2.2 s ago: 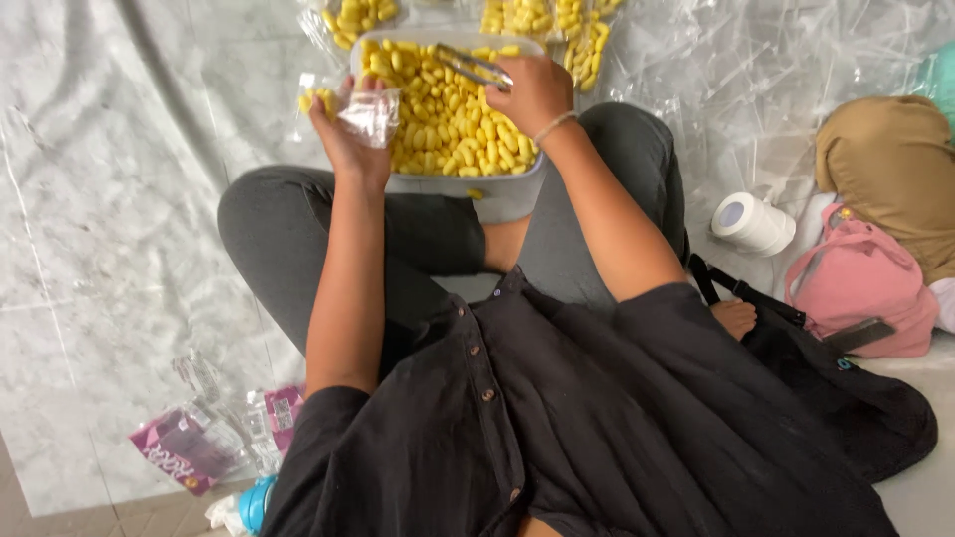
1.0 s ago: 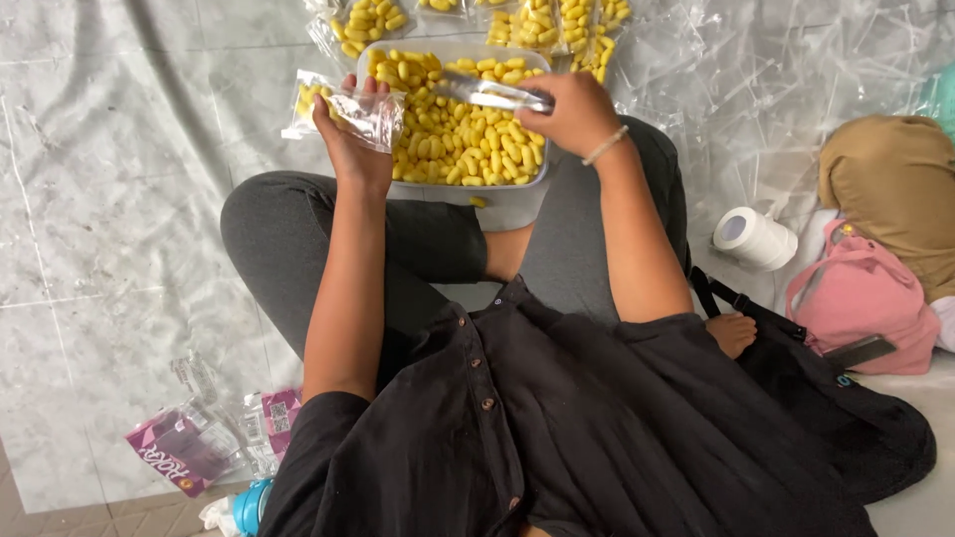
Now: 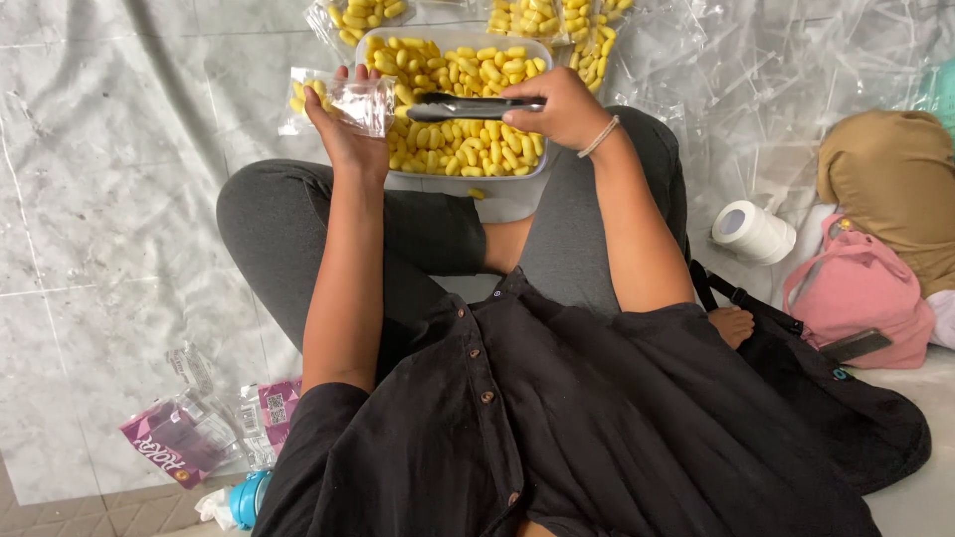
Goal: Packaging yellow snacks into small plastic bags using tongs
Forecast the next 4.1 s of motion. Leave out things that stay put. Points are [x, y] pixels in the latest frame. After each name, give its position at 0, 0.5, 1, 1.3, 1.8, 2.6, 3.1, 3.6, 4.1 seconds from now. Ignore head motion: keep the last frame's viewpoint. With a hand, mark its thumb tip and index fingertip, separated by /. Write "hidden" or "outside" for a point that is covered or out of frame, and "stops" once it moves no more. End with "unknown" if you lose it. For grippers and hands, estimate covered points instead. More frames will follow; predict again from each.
metal tongs: [473, 107] [466, 102] [445, 112] [479, 93] [470, 94] [448, 105] [477, 80] [472, 99] [464, 95]
clear bag of yellow snacks: [342, 101] [346, 97] [370, 98] [348, 99] [379, 110] [361, 99] [359, 101] [347, 98] [341, 98]
left hand: [308, 92]/[343, 68] [318, 88]/[354, 60] [352, 83]/[396, 62] [317, 89]/[354, 65] [351, 89]/[393, 78] [352, 79]/[387, 66] [335, 85]/[371, 66] [320, 86]/[355, 59] [319, 86]/[352, 60]
right hand: [505, 115]/[498, 95] [496, 110]/[491, 93] [468, 122]/[460, 105] [510, 105]/[500, 89] [492, 101]/[489, 104] [476, 119]/[463, 98] [491, 95]/[498, 90] [504, 106]/[495, 91] [492, 105]/[480, 90]

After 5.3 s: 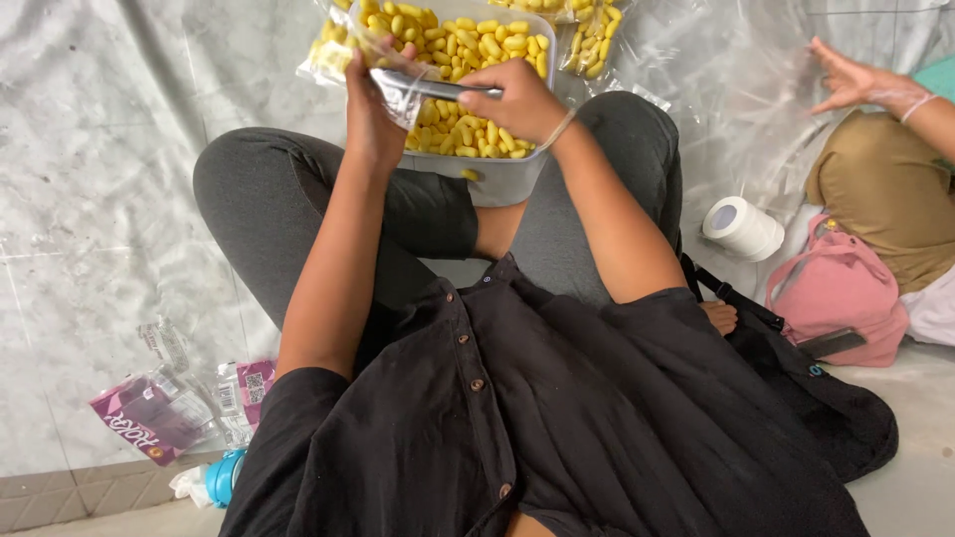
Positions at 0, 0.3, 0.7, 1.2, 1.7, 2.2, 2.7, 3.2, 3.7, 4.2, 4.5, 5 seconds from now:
metal tongs: [437, 88] [463, 75] [458, 72] [475, 54] [435, 80] [466, 82] [473, 79] [448, 78] [466, 74] [444, 71] [417, 90] [478, 96]
clear bag of yellow snacks: [363, 69] [330, 67] [335, 66] [327, 68] [332, 62] [329, 65] [329, 66] [336, 65] [332, 68] [323, 63] [342, 63] [327, 67]
left hand: [358, 52]/[400, 36] [307, 53]/[340, 28] [310, 51]/[342, 29] [299, 55]/[336, 31] [314, 51]/[346, 25] [304, 51]/[338, 28] [306, 52]/[339, 30] [313, 52]/[351, 31] [305, 55]/[340, 31] [298, 51]/[336, 26] [319, 51]/[363, 31] [298, 54]/[336, 30]
right hand: [459, 95]/[452, 88] [494, 86]/[486, 82] [477, 86]/[484, 65] [506, 68]/[505, 48] [465, 92]/[458, 74] [484, 90]/[487, 69] [506, 84]/[500, 67] [475, 91]/[464, 76] [480, 89]/[486, 86] [485, 83]/[480, 77] [446, 104]/[443, 82] [504, 107]/[495, 93]

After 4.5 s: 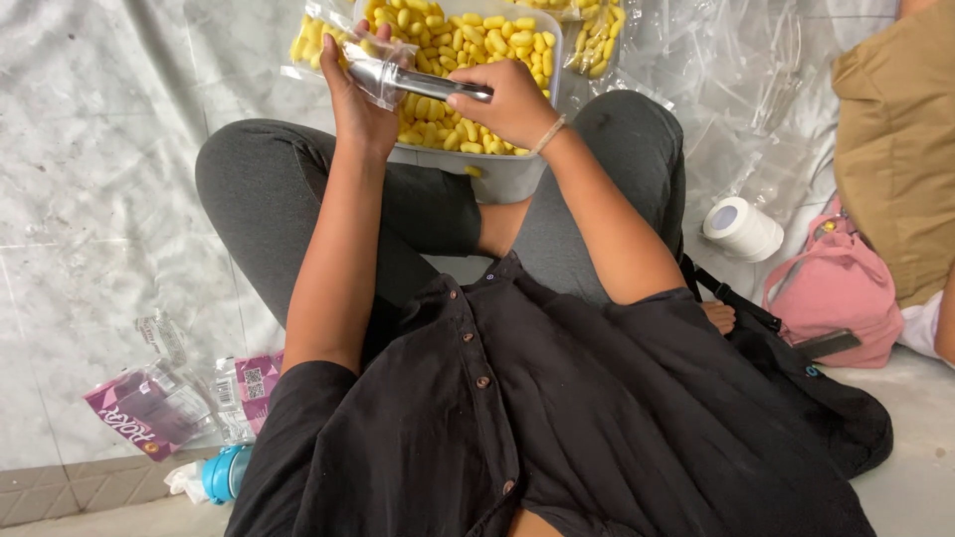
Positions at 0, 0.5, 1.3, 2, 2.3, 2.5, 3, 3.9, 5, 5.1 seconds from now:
metal tongs: [422, 84] [482, 91] [486, 77] [449, 65] [419, 71] [412, 74] [495, 60] hidden hidden hidden
clear bag of yellow snacks: [346, 54] [331, 58] [329, 59] [334, 63] [352, 56] [343, 47] [333, 41] [414, 52] [411, 41] [411, 43]
left hand: [324, 41]/[368, 23] [302, 43]/[341, 21] [301, 46]/[338, 24] [302, 54]/[342, 31] [340, 48]/[387, 32] [326, 47]/[377, 39] [369, 40]/[358, 24] [453, 101]/[452, 85] [454, 97]/[442, 68] [456, 97]/[443, 66]
right hand: [451, 98]/[448, 76] [508, 102]/[499, 88] [514, 87]/[506, 68] [484, 76]/[474, 71] [448, 86]/[444, 93] [442, 90]/[437, 94] [522, 79]/[523, 80] [455, 89]/[466, 82] [457, 85]/[473, 90] [456, 88]/[474, 92]

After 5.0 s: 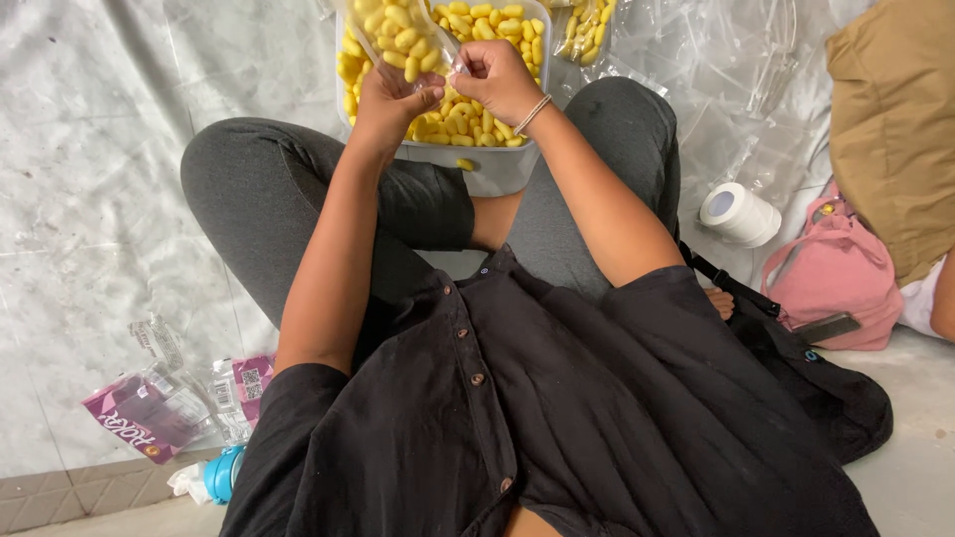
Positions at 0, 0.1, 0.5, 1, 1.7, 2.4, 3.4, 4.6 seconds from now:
clear bag of yellow snacks: [398, 34] [398, 37] [403, 28] [427, 22] [428, 12] outside outside outside
left hand: [444, 91]/[430, 61] [446, 90]/[431, 59] [438, 83]/[404, 32] [436, 78]/[424, 46] [420, 74]/[388, 68] [365, 47]/[363, 28] [366, 63]/[372, 55] [364, 41]/[395, 35]
right hand: [447, 78]/[463, 82] [446, 81]/[464, 84] [438, 72]/[460, 82] [438, 74]/[430, 78] [438, 69]/[446, 77] outside outside [421, 130]/[418, 99]

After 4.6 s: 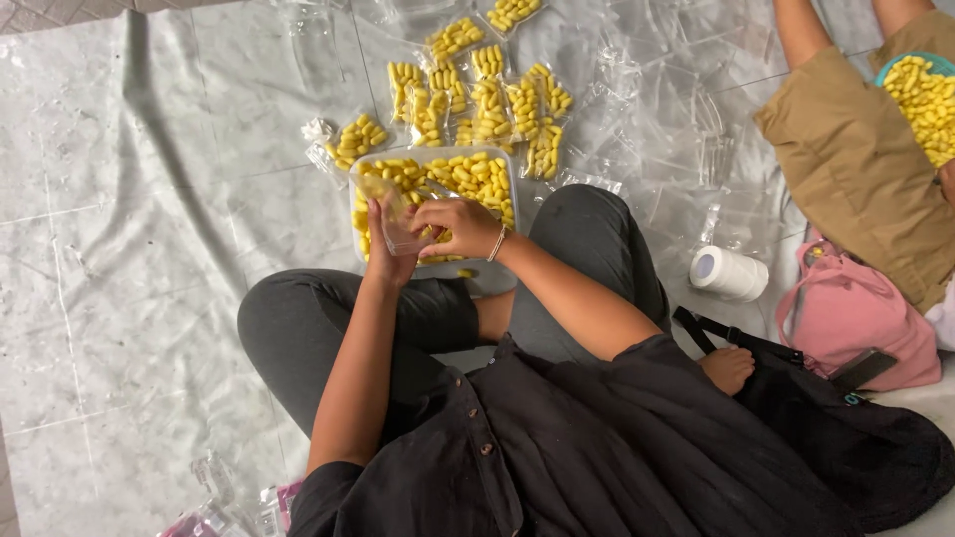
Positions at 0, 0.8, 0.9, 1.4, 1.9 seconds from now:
empty clear plastic bag: [391, 213] [424, 176] [422, 173] [427, 173] [442, 179]
left hand: [367, 201]/[393, 190] [432, 220]/[417, 192] [434, 220]/[418, 191] [425, 220]/[425, 207] [402, 212]/[407, 221]
right hand: [417, 256]/[412, 233] [419, 208]/[424, 212] [420, 206]/[423, 209] [422, 206]/[421, 210] [429, 208]/[441, 217]

